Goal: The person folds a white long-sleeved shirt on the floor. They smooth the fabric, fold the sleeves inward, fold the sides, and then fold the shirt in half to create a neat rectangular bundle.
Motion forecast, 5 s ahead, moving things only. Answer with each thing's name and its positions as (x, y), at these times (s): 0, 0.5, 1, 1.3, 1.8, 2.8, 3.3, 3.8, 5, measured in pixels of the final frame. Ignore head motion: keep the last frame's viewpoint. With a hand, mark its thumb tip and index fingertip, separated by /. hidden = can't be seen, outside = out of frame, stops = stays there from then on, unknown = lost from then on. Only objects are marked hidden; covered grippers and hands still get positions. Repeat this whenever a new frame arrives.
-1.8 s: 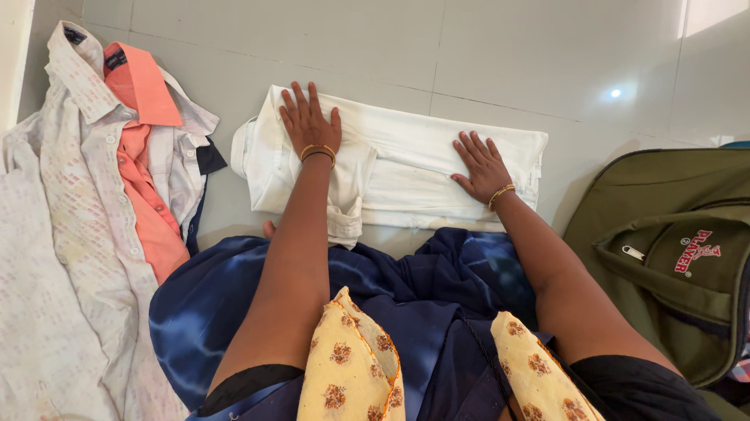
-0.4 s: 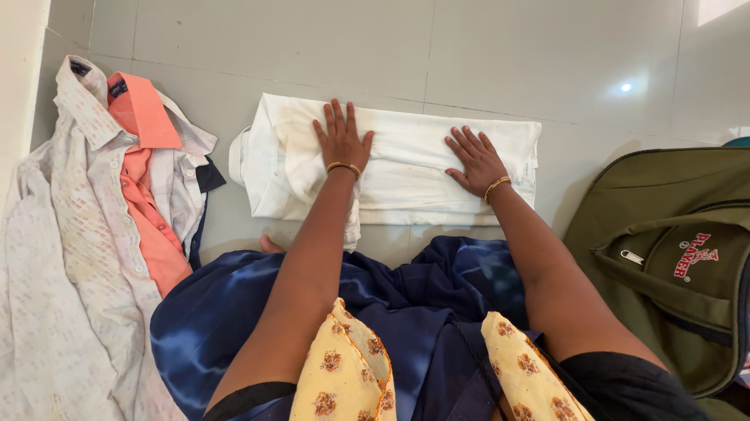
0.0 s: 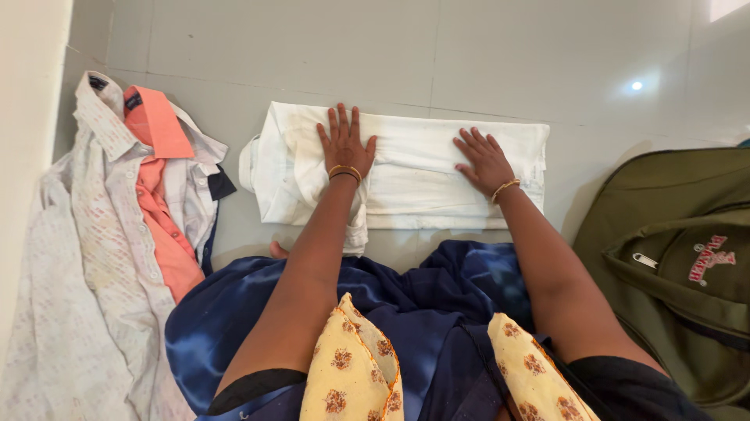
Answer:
right hand: (454, 164)/(456, 138) (378, 150)/(378, 124) (408, 145)/(417, 115) (436, 137)/(448, 109) (503, 135)/(521, 112) (396, 155)/(404, 121) (558, 118)/(563, 112) (490, 167)/(498, 156) (444, 160)/(452, 130)

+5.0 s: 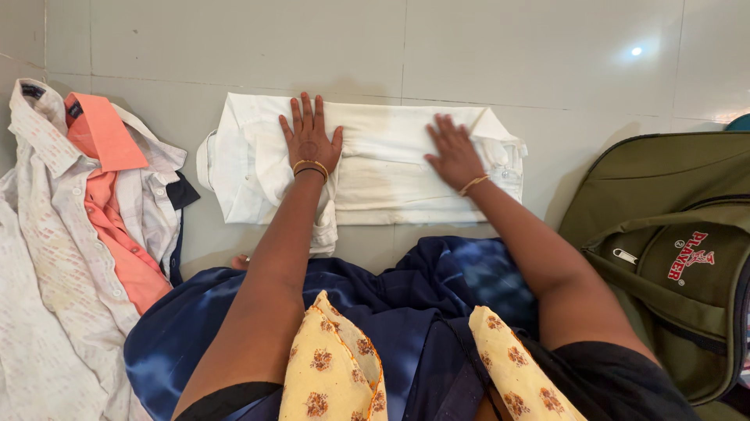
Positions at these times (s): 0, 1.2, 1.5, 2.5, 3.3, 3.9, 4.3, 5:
white long-sleeved shirt: (368, 161) (370, 162) (370, 162) (370, 162) (371, 163) (371, 167) (372, 167) (383, 172)
left hand: (340, 127)/(317, 96) (341, 128)/(319, 96) (343, 129)/(321, 97) (342, 129)/(319, 99) (376, 138)/(359, 107) (304, 116)/(284, 87) (293, 112)/(271, 82) (292, 206)/(304, 186)
right hand: (425, 154)/(431, 121) (430, 139)/(448, 107) (475, 131)/(501, 107) (412, 145)/(416, 114) (416, 146)/(416, 116) (415, 146)/(415, 116) (417, 145)/(416, 116) (398, 202)/(397, 175)

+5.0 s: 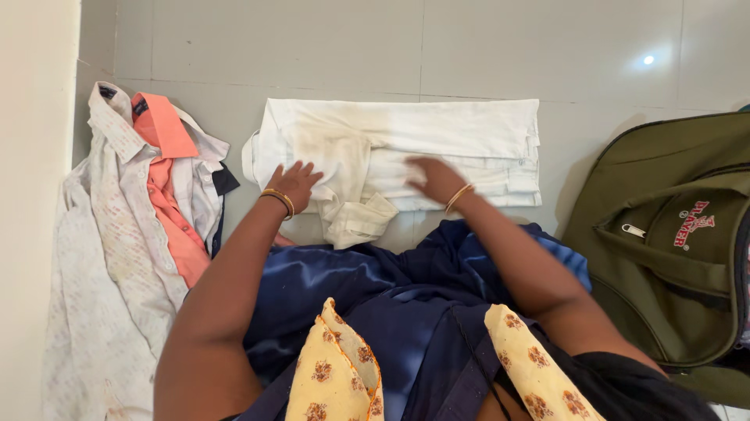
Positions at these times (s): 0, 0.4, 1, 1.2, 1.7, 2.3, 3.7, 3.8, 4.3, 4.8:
white long-sleeved shirt: (394, 157) (400, 160) (394, 157) (392, 156) (388, 153) (388, 154) (384, 153) (385, 153) (382, 152) (382, 145)
left hand: (308, 190)/(319, 172) (304, 169)/(317, 159) (295, 162)/(300, 149) (295, 149)/(297, 147) (291, 135)/(291, 136) (305, 130)/(303, 126) (293, 103)/(293, 106) (292, 103)/(292, 105) (294, 107)/(298, 88) (385, 146)/(378, 115)
right hand: (408, 184)/(407, 159) (389, 227)/(390, 212) (461, 175)/(465, 157) (476, 176)/(481, 158) (498, 159)/(510, 153) (506, 150)/(506, 135) (527, 125)/(528, 111) (528, 122)/(530, 108) (525, 120)/(528, 111) (451, 131)/(464, 102)

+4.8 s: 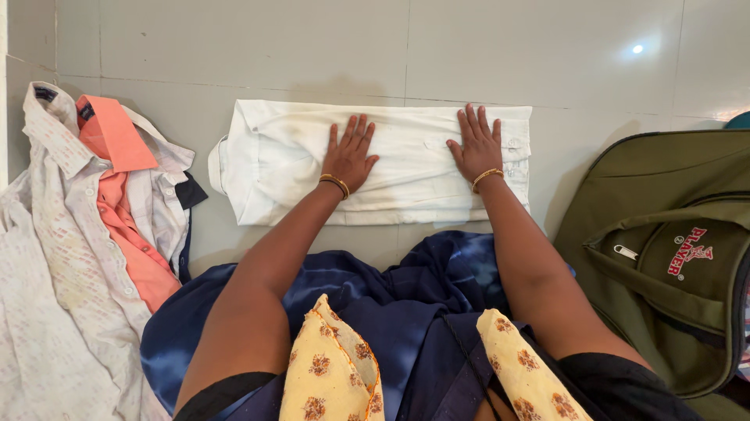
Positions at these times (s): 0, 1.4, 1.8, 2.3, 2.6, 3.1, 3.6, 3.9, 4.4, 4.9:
left hand: (378, 156)/(371, 123) (325, 133)/(291, 109) (387, 152)/(379, 121) (384, 154)/(376, 121) (381, 151)/(374, 118) (382, 150)/(375, 118) (370, 141)/(352, 111) (334, 135)/(312, 105) (305, 141)/(275, 119) (356, 182)/(334, 150)
right hand: (448, 141)/(462, 110) (444, 137)/(458, 106) (443, 134)/(458, 102) (398, 136)/(408, 103) (381, 146)/(388, 113) (460, 130)/(483, 105) (471, 130)/(494, 106) (471, 131)/(494, 107) (472, 140)/(494, 115) (515, 149)/(529, 149)

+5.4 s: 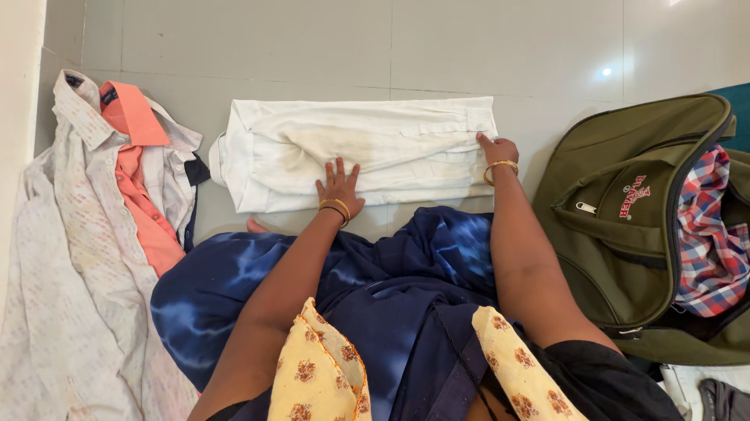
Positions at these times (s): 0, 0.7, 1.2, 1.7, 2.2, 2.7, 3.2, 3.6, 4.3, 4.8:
white long-sleeved shirt: (357, 152) (347, 145) (313, 148) (308, 151) (308, 149) (303, 144) stops
left hand: (364, 202)/(357, 164) (368, 170)/(360, 150) (353, 143)/(358, 137) (353, 148)/(348, 135) (370, 170)/(367, 135) (371, 172)/(364, 140) (372, 171)/(366, 136) (370, 170)/(360, 139) (370, 167)/(363, 133) unknown
right hand: (478, 136)/(492, 150) (460, 115)/(470, 113) (344, 175)/(343, 163) (397, 174)/(394, 168) (388, 172)/(388, 142) (366, 159)/(360, 133) (390, 117)/(393, 94) (347, 152)/(343, 122) (382, 98)/(386, 69) (379, 145)/(382, 114)

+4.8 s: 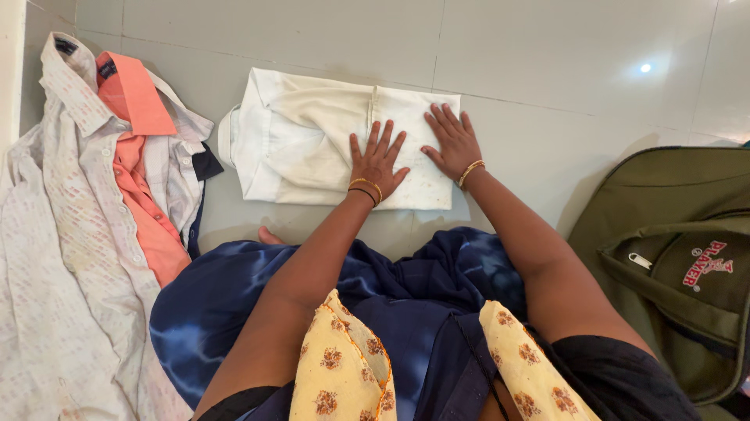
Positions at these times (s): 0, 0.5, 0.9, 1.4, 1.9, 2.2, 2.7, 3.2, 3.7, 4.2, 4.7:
white long-sleeved shirt: (343, 143) (343, 143) (343, 143) (369, 107) (384, 126) (403, 129) (409, 133) (405, 148) (398, 183) (402, 194) (405, 175)
right hand: (421, 148)/(427, 114) (398, 166)/(404, 130) (402, 199)/(400, 160) (460, 133)/(455, 116) (457, 131)/(448, 116) (476, 127)/(459, 99) (452, 164)/(465, 151) (429, 204)/(451, 193) (433, 219)/(448, 207) (460, 217)/(452, 205) (466, 174)/(453, 172)

